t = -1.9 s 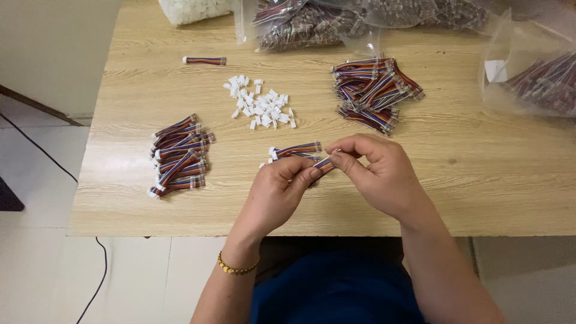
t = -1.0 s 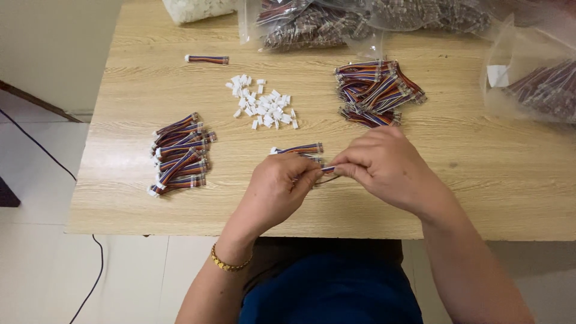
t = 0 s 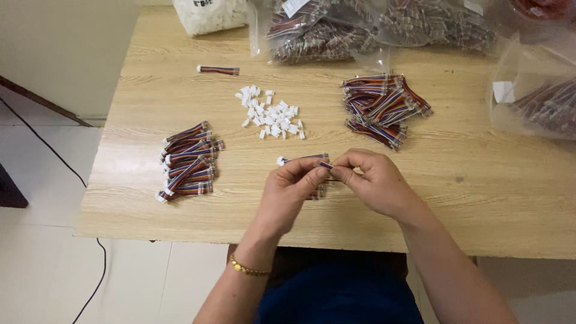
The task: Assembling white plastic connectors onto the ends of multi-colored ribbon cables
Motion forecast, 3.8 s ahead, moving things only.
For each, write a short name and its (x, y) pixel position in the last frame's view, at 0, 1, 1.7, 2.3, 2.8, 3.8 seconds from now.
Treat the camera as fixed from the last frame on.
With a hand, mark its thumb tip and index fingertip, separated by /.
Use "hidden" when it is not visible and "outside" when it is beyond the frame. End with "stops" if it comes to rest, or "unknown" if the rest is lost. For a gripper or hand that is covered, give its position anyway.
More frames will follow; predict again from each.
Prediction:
multi-colored ribbon cable: (331, 169) (328, 176) (337, 150) (335, 161) (329, 181) (334, 188)
white plastic connector: hidden hidden hidden (309, 146) (319, 178) (315, 181)
left hand: (325, 172)/(326, 166) (320, 167)/(322, 167) (305, 138)/(303, 134) (303, 146)/(307, 139) (318, 182)/(318, 173) (309, 177)/(315, 170)
right hand: (331, 169)/(332, 174) (326, 177)/(322, 179) (337, 150)/(337, 154) (333, 161)/(332, 166) (325, 181)/(324, 187) (335, 190)/(335, 195)

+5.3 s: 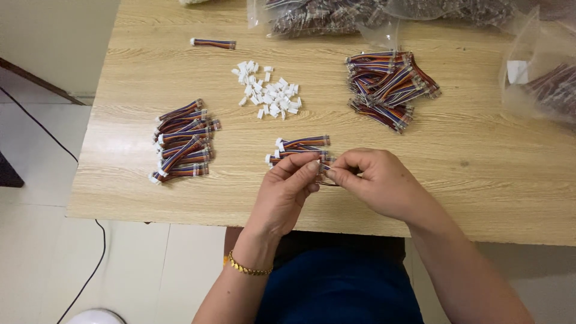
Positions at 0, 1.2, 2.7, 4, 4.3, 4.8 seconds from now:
multi-colored ribbon cable: (330, 171) (328, 167) (327, 168) (329, 165) (324, 162) (323, 162)
right hand: (332, 173)/(333, 179) (330, 169)/(334, 177) (327, 166)/(330, 171) (332, 165)/(335, 172) (328, 162)/(334, 170) (329, 159)/(329, 166)

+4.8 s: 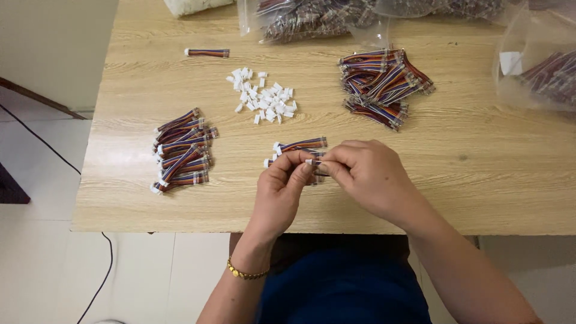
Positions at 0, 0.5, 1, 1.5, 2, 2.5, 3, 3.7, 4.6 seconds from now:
multi-colored ribbon cable: (320, 164) (322, 162) (319, 163) (317, 164) (319, 164) (319, 166) (322, 149) (323, 146) (330, 151)
white plastic connector: (310, 162) (312, 160) (309, 161) (308, 163) (310, 162) (311, 164) (294, 143) (293, 132) (312, 144)
left hand: (311, 164)/(316, 156) (312, 162)/(315, 155) (309, 161)/(313, 153) (310, 164)/(311, 157) (312, 162)/(315, 155) (313, 165)/(315, 157) (284, 137)/(292, 133) (320, 153)/(322, 155) (318, 154)/(319, 151)

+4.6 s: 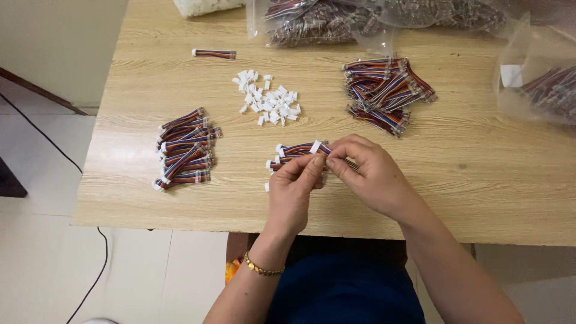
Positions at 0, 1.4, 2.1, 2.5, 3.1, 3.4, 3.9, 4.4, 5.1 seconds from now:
multi-colored ribbon cable: (333, 154) (327, 162) (328, 163) (327, 162) (327, 163) (326, 164) (323, 161) (310, 154) (309, 150)
white plastic connector: (316, 147) (312, 161) (314, 162) (313, 162) (313, 162) (315, 163) (312, 160) (296, 153) (289, 154)
left hand: (321, 157)/(322, 154) (306, 155)/(314, 152) (310, 155)/(316, 153) (311, 157)/(315, 153) (309, 157)/(315, 155) (312, 159)/(316, 155) (311, 158)/(314, 154) (299, 152)/(303, 150) (293, 158)/(297, 148)
right hand: (329, 159)/(329, 163) (329, 171)/(336, 178) (336, 169)/(338, 176) (334, 168)/(336, 174) (331, 168)/(334, 176) (330, 170)/(333, 176) (327, 167)/(329, 173) (313, 162)/(313, 161) (397, 74)/(393, 68)

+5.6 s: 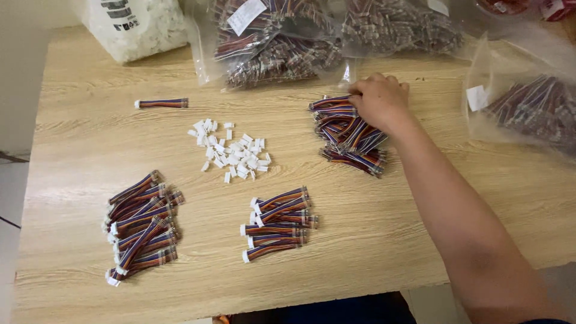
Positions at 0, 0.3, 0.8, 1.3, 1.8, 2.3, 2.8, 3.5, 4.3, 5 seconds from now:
multi-colored ribbon cable: (346, 98) (344, 97) (338, 66) (331, 246) (329, 252) (331, 256) (334, 258) (337, 254) (324, 264) (320, 256)
right hand: (353, 99)/(352, 93) (351, 97)/(348, 93) (361, 75)/(358, 76) (339, 245)/(335, 221) (337, 244)/(334, 243) (337, 245)/(334, 243) (342, 246)/(341, 244) (354, 247)/(342, 223) (330, 261)/(340, 261) (321, 256)/(330, 261)

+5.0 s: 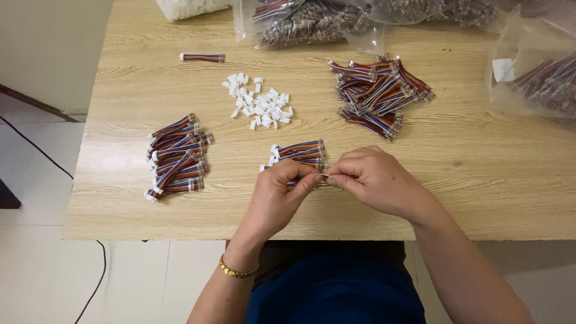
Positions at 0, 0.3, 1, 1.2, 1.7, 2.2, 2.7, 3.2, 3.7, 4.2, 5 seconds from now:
multi-colored ribbon cable: (325, 178) (325, 172) (326, 166) (327, 162) (316, 158) (314, 169) (323, 178) (323, 180) stops
white plastic connector: hidden hidden hidden hidden hidden (272, 163) (306, 177) stops
left hand: (321, 176)/(322, 174) (306, 169)/(315, 163) (314, 180)/(314, 153) (268, 148)/(267, 130) (254, 129)/(250, 125) (278, 166)/(276, 157) (300, 177)/(304, 168) stops
right hand: (326, 177)/(334, 185) (324, 172)/(326, 179) (326, 169)/(325, 173) (329, 164)/(327, 170) (317, 161)/(317, 167) (317, 172)/(317, 178) (327, 182)/(325, 188) (329, 183)/(330, 189) (326, 185)/(326, 190) stops

